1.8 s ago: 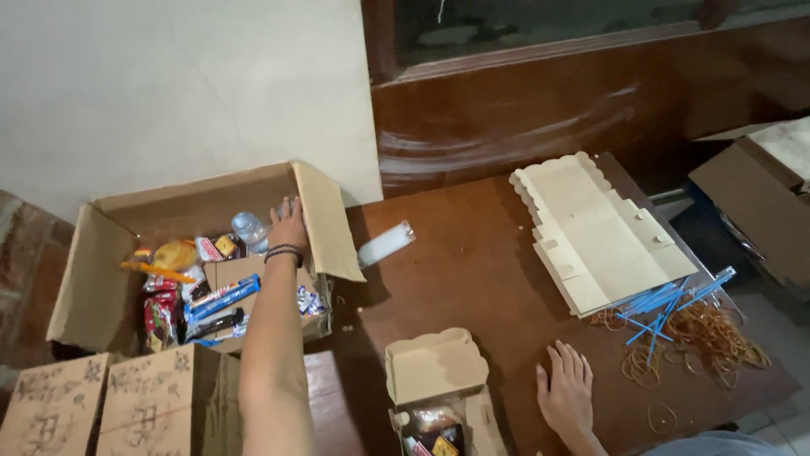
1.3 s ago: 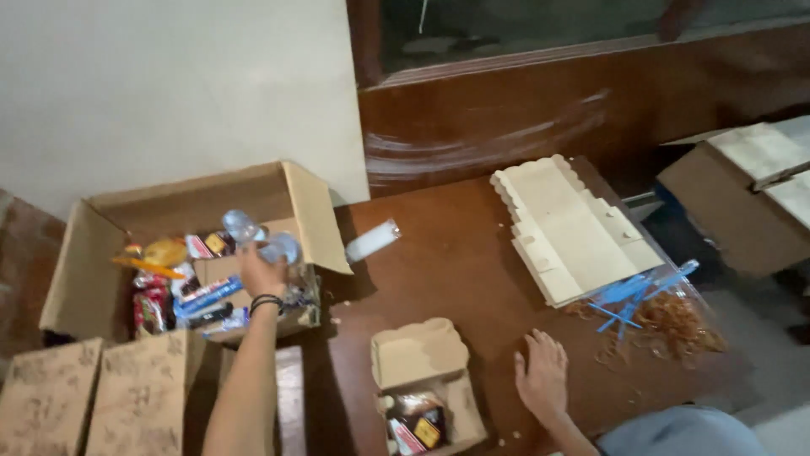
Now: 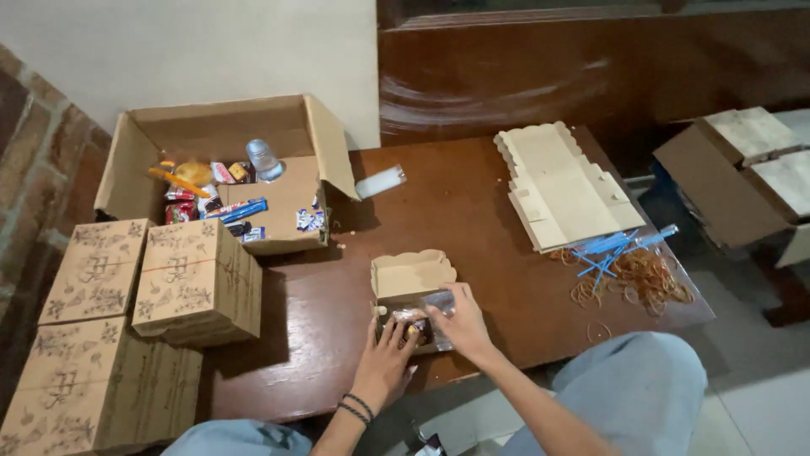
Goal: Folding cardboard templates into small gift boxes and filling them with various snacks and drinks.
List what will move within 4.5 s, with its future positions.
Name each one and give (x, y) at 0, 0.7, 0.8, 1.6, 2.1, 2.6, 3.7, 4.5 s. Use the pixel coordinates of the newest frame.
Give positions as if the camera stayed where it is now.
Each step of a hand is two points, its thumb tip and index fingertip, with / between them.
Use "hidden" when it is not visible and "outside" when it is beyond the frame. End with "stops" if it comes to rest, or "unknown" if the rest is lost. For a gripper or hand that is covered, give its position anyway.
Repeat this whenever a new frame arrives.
left hand: (414, 363)/(418, 328) (406, 367)/(414, 335) (409, 363)/(414, 333) (381, 314)/(371, 305) (379, 295)/(378, 295) (376, 290)/(375, 284) (375, 314)/(378, 290) (391, 353)/(392, 320)
right hand: (431, 305)/(439, 288) (422, 309)/(431, 292) (420, 308)/(430, 291) (453, 281)/(458, 277) (447, 273)/(447, 270) (454, 277)/(449, 274) (459, 308)/(445, 282) (459, 337)/(451, 304)

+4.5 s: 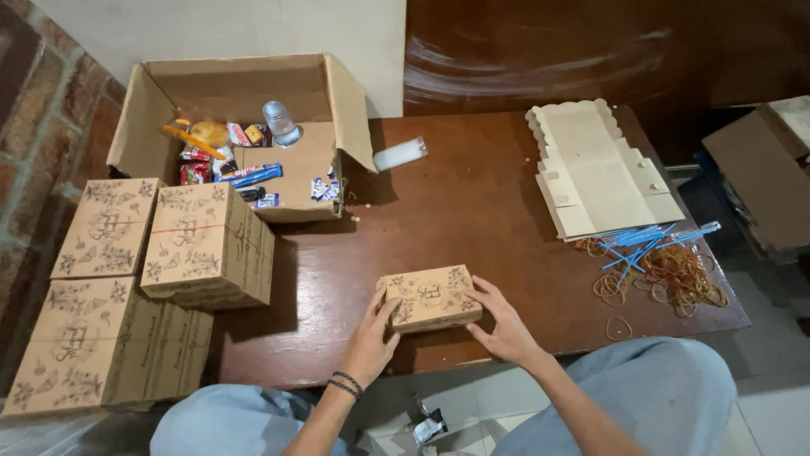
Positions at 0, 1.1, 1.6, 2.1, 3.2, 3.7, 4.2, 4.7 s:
yellow square cracker: hidden hidden hidden hidden (479, 279) (493, 320) hidden hidden
left hand: (397, 334)/(400, 301) (397, 343)/(394, 308) (400, 340)/(395, 306) (398, 342)/(395, 309) (419, 300)/(403, 267) (427, 301)/(403, 269) (423, 299)/(398, 261) (414, 283)/(396, 266)
right hand: (468, 324)/(462, 290) (467, 316)/(489, 275) unknown

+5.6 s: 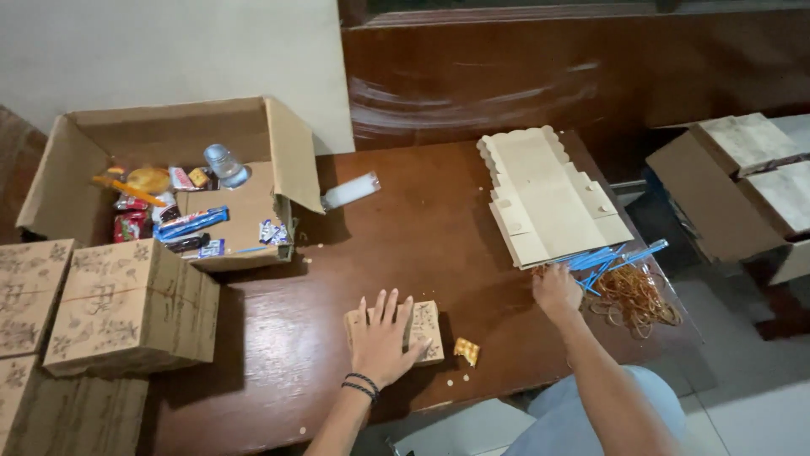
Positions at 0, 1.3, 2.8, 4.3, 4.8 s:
small printed cardboard gift box: (396, 336) (396, 336) (397, 343) (434, 327) (451, 317)
thin rubber band: hidden (521, 263) (419, 341) hidden hidden
left hand: (429, 339)/(410, 298) (428, 332)/(410, 298) (421, 311)/(415, 312) (404, 290)/(411, 289) (429, 286)/(421, 283)
right hand: (536, 276)/(551, 271) (530, 261)/(526, 256) (406, 375)/(430, 331) (444, 306)/(443, 303) (471, 290)/(458, 289)

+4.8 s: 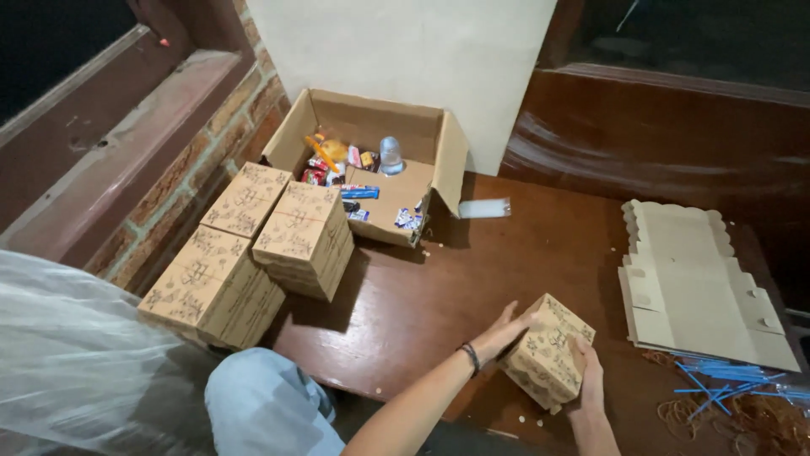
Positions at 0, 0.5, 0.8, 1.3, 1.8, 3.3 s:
small printed cardboard gift box: (548, 351) (538, 345) (540, 343) (539, 344) (537, 344) (472, 336)
left hand: (538, 312)/(526, 310) (518, 319)/(517, 315) (518, 317)/(510, 327) (512, 317)/(516, 320) (509, 315)/(491, 307) (438, 322)/(419, 330)
right hand: (577, 336)/(561, 331) (568, 342)/(553, 341) (571, 340)/(561, 338) (576, 342)/(562, 340) (573, 340)/(563, 342) (549, 392)/(549, 381)

